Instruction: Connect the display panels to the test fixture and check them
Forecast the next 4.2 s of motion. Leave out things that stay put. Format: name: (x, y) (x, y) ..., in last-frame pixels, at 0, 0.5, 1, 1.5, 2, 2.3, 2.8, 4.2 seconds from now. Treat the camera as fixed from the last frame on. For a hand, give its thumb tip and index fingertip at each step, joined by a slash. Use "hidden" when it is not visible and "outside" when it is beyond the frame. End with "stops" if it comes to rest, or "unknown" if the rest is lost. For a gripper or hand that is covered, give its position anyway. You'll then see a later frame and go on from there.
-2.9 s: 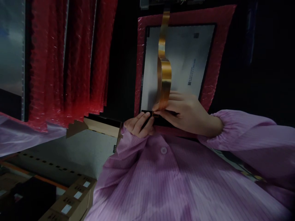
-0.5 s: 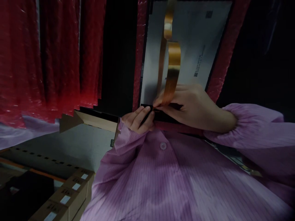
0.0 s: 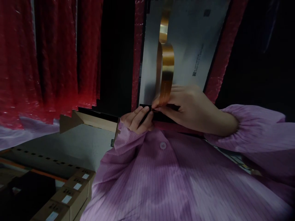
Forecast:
left hand: (150, 126)/(149, 113) (149, 118)/(145, 112) (152, 127)/(143, 111) (154, 127)/(148, 112) (152, 123)/(144, 112) (152, 128)/(150, 116) (121, 48)/(128, 36) outside
right hand: (158, 104)/(156, 109) (157, 105)/(156, 109) (156, 106)/(155, 110) (157, 105)/(154, 109) (181, 84)/(166, 77) (179, 76)/(168, 72) (181, 74)/(167, 75) (189, 78)/(173, 78)

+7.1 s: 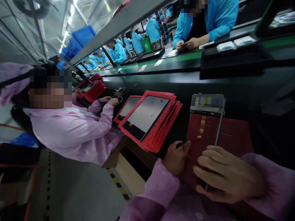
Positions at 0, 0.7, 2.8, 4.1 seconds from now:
display panel with silver back: (216, 140) (221, 136) (208, 137) (204, 135)
left hand: (186, 153)/(193, 141) (190, 111)/(191, 105) (193, 108)/(196, 104) (211, 130)/(211, 108)
right hand: (198, 185)/(194, 172) (215, 191)/(196, 171) (198, 187)/(189, 168) (206, 166)/(216, 145)

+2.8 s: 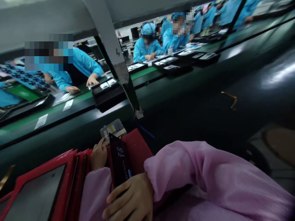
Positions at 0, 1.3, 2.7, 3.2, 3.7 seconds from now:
display panel with silver back: (121, 166) (112, 173) (111, 180) (112, 170) hidden
left hand: (103, 144)/(105, 138) (110, 168)/(105, 143) (107, 162)/(116, 162) unknown
right hand: outside (126, 206)/(112, 186) (129, 170)/(127, 159) (123, 174)/(121, 156) (130, 160)/(128, 141)

